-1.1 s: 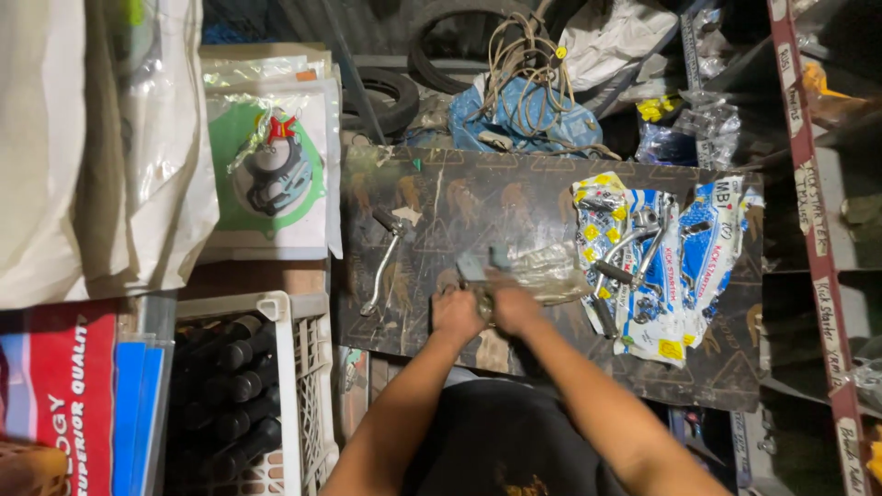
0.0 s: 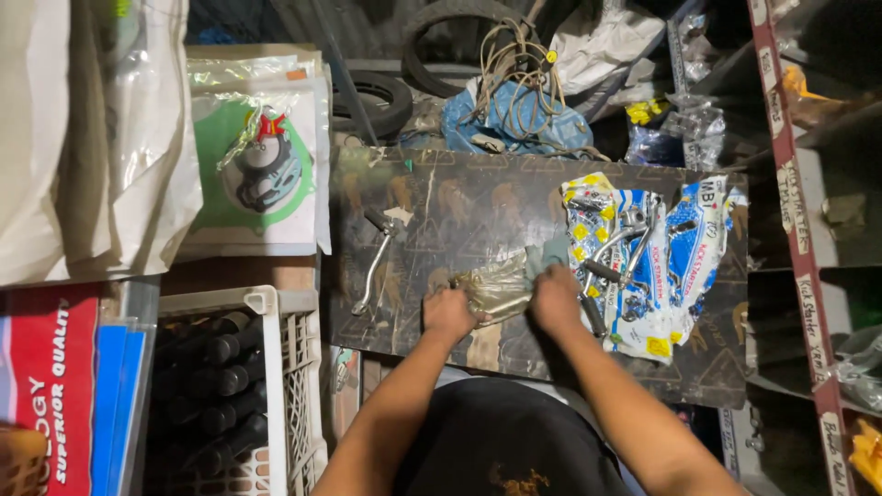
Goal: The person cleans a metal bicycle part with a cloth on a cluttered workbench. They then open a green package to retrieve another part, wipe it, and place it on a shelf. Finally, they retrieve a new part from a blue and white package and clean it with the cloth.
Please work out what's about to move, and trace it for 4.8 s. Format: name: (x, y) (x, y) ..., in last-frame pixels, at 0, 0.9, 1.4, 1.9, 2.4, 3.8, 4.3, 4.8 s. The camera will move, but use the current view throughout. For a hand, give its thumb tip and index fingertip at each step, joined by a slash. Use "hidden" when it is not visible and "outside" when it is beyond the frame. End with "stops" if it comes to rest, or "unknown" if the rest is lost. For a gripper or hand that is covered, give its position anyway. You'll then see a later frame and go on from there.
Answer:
grey-green cloth: (547, 258) (554, 253) (534, 264) (486, 260) (486, 272) (531, 273) (519, 277) (514, 262)
metal part in clear yellowish plastic bag: (500, 288) (504, 286) (516, 285) (526, 278) (525, 274) (501, 304) (490, 270) (497, 265)
left hand: (487, 316)/(465, 300) (487, 315)/(465, 305) (487, 315)/(467, 310) (478, 297)/(468, 301) (482, 312)/(466, 306) (454, 273)/(462, 301) (445, 276)/(447, 285) (481, 321)/(476, 300)
right hand: (540, 286)/(540, 285) (539, 295)/(544, 287) (492, 303)/(502, 294) (467, 292)/(469, 295) (482, 313)/(485, 316) (536, 278)/(534, 271) (531, 293)/(521, 271) (490, 296)/(493, 268)

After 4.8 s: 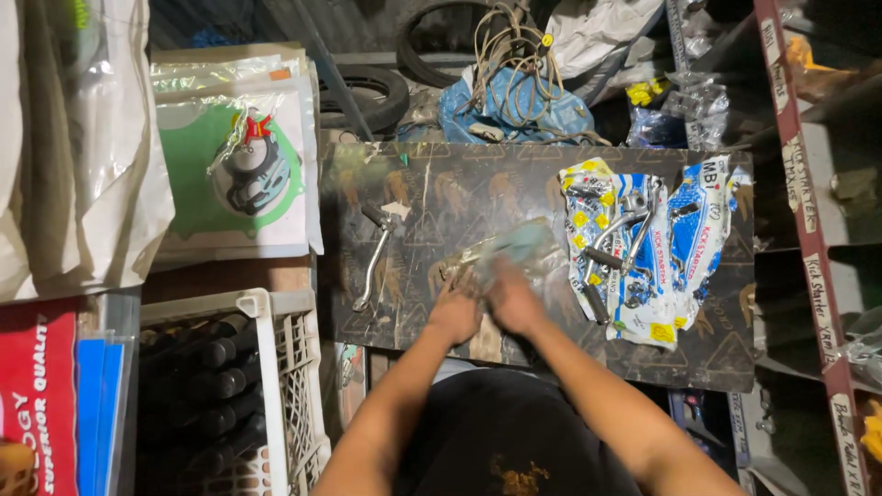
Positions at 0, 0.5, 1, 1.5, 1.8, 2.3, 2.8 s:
grey-green cloth: (513, 252) (531, 252) (484, 260) (531, 249) (474, 276) (496, 278) (555, 246)
metal part in clear yellowish plastic bag: (496, 256) (505, 256) (521, 255) (504, 264) (511, 256) (504, 260) (503, 265)
left hand: (482, 313)/(477, 291) (461, 301)/(469, 285) (450, 282)/(446, 283) (447, 283)/(450, 287) (451, 278)/(450, 274) (444, 280)/(450, 282) (445, 277)/(453, 282)
right hand: (489, 288)/(492, 259) (487, 300)/(492, 291) (472, 311)/(473, 295) (512, 285)/(521, 269) (463, 323)/(467, 293) (502, 320)/(500, 315) (542, 282)/(549, 259)

